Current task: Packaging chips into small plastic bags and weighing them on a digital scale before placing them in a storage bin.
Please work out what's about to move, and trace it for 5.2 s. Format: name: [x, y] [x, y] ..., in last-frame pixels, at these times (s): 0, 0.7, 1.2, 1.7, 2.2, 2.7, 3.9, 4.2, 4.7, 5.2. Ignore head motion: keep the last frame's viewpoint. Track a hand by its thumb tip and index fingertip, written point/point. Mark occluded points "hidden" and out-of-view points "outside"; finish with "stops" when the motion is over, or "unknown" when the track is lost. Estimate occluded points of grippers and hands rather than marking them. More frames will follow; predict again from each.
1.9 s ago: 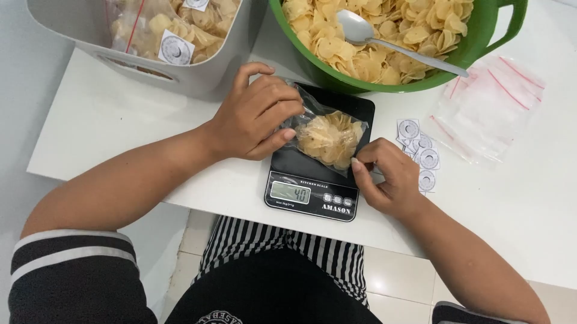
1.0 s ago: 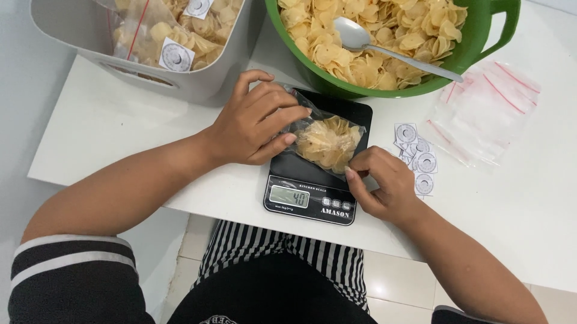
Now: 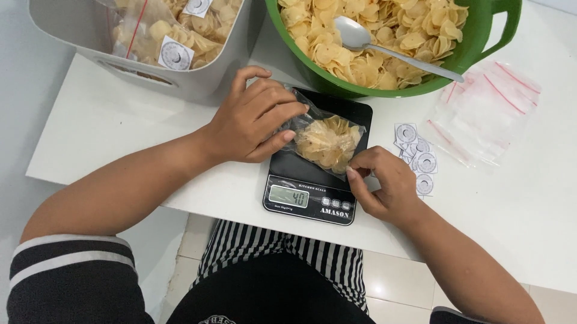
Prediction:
small clear zip bag of chips: [323, 139] [323, 139] [320, 138] [321, 143] [389, 82] [349, 23] [322, 32] [317, 30] [312, 26] [319, 19]
metal spoon: [389, 51] [389, 51] [389, 51] [389, 51] [389, 51] [389, 51] outside [413, 25] [390, 32] outside
left hand: [291, 131]/[303, 110] [284, 120]/[294, 100] [294, 107]/[296, 89] [343, 113]/[346, 107] [430, 46]/outside [393, 50]/[379, 9] [353, 67]/[321, 20] [344, 58]/[314, 20] [353, 55]/[318, 20] [360, 37]/[320, 6]
right hand: [352, 169]/[353, 172] [353, 168]/[354, 169] [346, 152]/[361, 126] [363, 159]/[381, 132] [426, 53]/[433, 46] outside outside outside/[416, 2] [411, 17]/[386, 15] outside

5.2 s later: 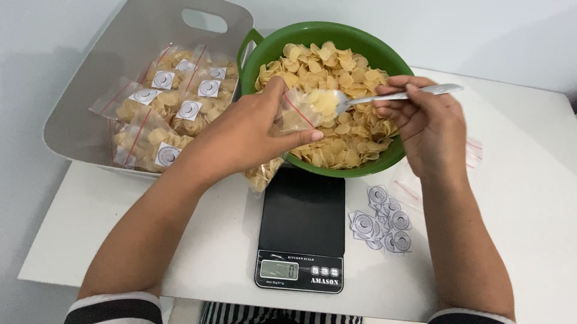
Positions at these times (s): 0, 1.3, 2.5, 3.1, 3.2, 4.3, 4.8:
small clear zip bag of chips: [285, 133] [282, 135] [286, 136] [303, 150] [309, 169] [308, 211] [308, 211]
metal spoon: [379, 97] [355, 111] [375, 110] [351, 144] [355, 149] [348, 143] [348, 143]
left hand: [319, 138]/[286, 114] [318, 132]/[286, 108] [323, 141]/[291, 112] [320, 159]/[299, 131] [329, 182]/[310, 145] [268, 223]/[259, 209] [266, 226]/[261, 213]
right hand: [408, 89]/[392, 82] [376, 98]/[361, 104] [410, 107]/[392, 106] [346, 151]/[348, 143] [351, 170]/[357, 149] [374, 213]/[370, 211] [365, 225]/[360, 224]

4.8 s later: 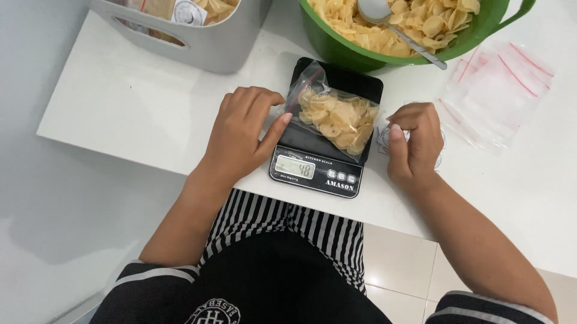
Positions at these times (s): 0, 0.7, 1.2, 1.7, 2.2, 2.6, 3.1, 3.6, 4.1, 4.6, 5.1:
small clear zip bag of chips: [334, 114] [334, 114] [334, 114] [345, 102] [378, 65] [375, 34] [351, 11] [336, 23] [328, 20] [328, 5] outside
metal spoon: [399, 33] [399, 33] [399, 33] [399, 33] [399, 33] [399, 33] [399, 33] [404, 21] outside outside outside
left hand: [288, 117]/[283, 103] [281, 112]/[279, 104] [298, 123]/[293, 105] [338, 91]/[341, 94] [395, 62]/outside [417, 39]/outside [398, 33]/outside [377, 48]/outside [381, 28]/outside [365, 17]/outside [374, 5]/outside
right hand: [399, 132]/[391, 133] [403, 131]/[391, 138] [394, 125]/[386, 138] [387, 123]/[390, 103] [436, 50]/[420, 46] [451, 8]/outside [459, 10]/outside [404, 44]/[410, 26] outside outside outside

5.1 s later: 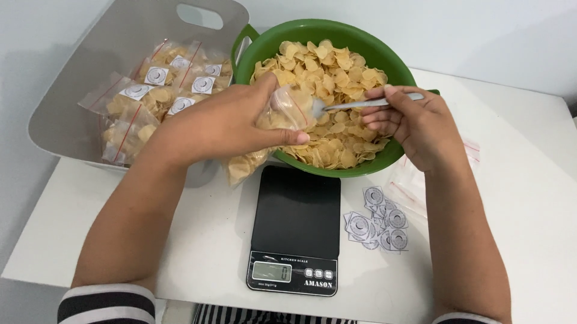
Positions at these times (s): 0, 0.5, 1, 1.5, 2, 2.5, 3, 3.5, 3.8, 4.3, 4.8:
metal spoon: [358, 104] [394, 80] [390, 82] [354, 110] [361, 97] [376, 98] [364, 96] [351, 110] [363, 98] [372, 103] [400, 77]
left hand: [309, 145]/[270, 120] [308, 132]/[272, 103] [311, 135]/[273, 106] [310, 142]/[274, 114] [311, 141]/[274, 113] [313, 137]/[279, 98] [313, 135]/[278, 102] [311, 140]/[276, 109] [313, 141]/[280, 111] [317, 138]/[285, 100] [315, 139]/[281, 111]
right hand: [387, 90]/[366, 95] [457, 70]/[433, 79] [452, 67]/[426, 74] [384, 85]/[364, 100] [404, 80]/[382, 86] [443, 75]/[408, 89] [387, 88]/[370, 91] [386, 91]/[361, 100] [407, 86]/[382, 87] [435, 81]/[399, 94] [476, 67]/[435, 69]

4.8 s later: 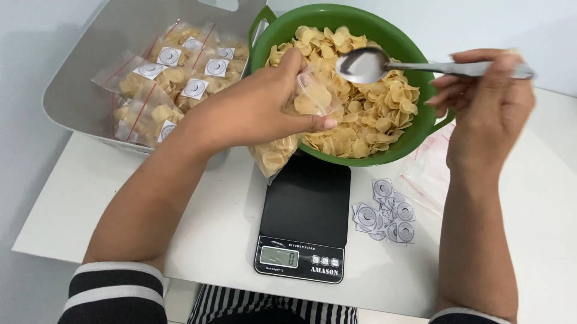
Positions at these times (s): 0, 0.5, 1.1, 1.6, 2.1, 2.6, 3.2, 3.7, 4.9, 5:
small clear zip bag of chips: [292, 121] [300, 121] [346, 199] [317, 206] [314, 206] [314, 206] [313, 206] [324, 203] [311, 204] [313, 207]
metal spoon: [424, 67] [373, 120] [370, 130] stops
left hand: [334, 126]/[299, 96] [333, 138]/[302, 102] [353, 183]/[349, 171] [290, 188]/[287, 169] [290, 210]/[298, 178] [265, 199]/[278, 163] [303, 195]/[300, 184] [331, 184]/[354, 203] [299, 185]/[301, 164] [302, 184]/[294, 158]
right hand: [508, 57]/[461, 59] [387, 125]/[395, 114] [315, 230]/[347, 155] [357, 201]/[351, 185] [388, 185]/[373, 184] [374, 198]/[361, 197] [354, 203]/[345, 179] [349, 203]/[347, 178] [340, 211]/[332, 178] [349, 207]/[336, 179]

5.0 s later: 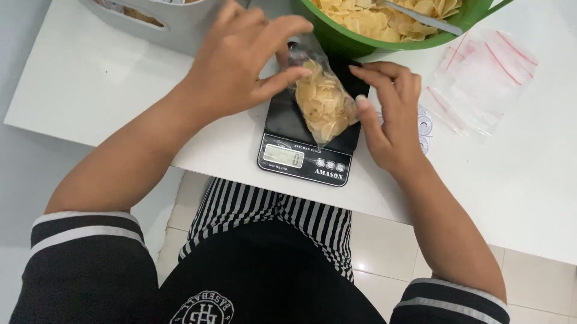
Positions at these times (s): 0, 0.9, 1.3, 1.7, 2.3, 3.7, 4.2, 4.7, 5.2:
small clear zip bag of chips: [322, 97] [319, 94] [322, 94] [346, 71] [368, 69] [363, 48] [360, 54] [350, 53] [352, 50]
white paper label with round logo: hidden hidden hidden hidden [418, 97] outside [396, 58] [356, 79] [359, 72]
left hand: [312, 71]/[305, 32] [293, 73]/[294, 65] [295, 65]/[288, 60] [355, 69]/[356, 62] [365, 94]/[361, 80] [344, 106]/[352, 21] [342, 101]/[358, 29] stops
right hand: [364, 99]/[352, 69] [373, 85]/[364, 72] [409, 78]/[407, 68] [383, 131]/[386, 109] [416, 101]/[419, 97] [414, 34]/[421, 5] [397, 69]/[393, 36] [377, 69]/[372, 62] [377, 57]/[371, 51]

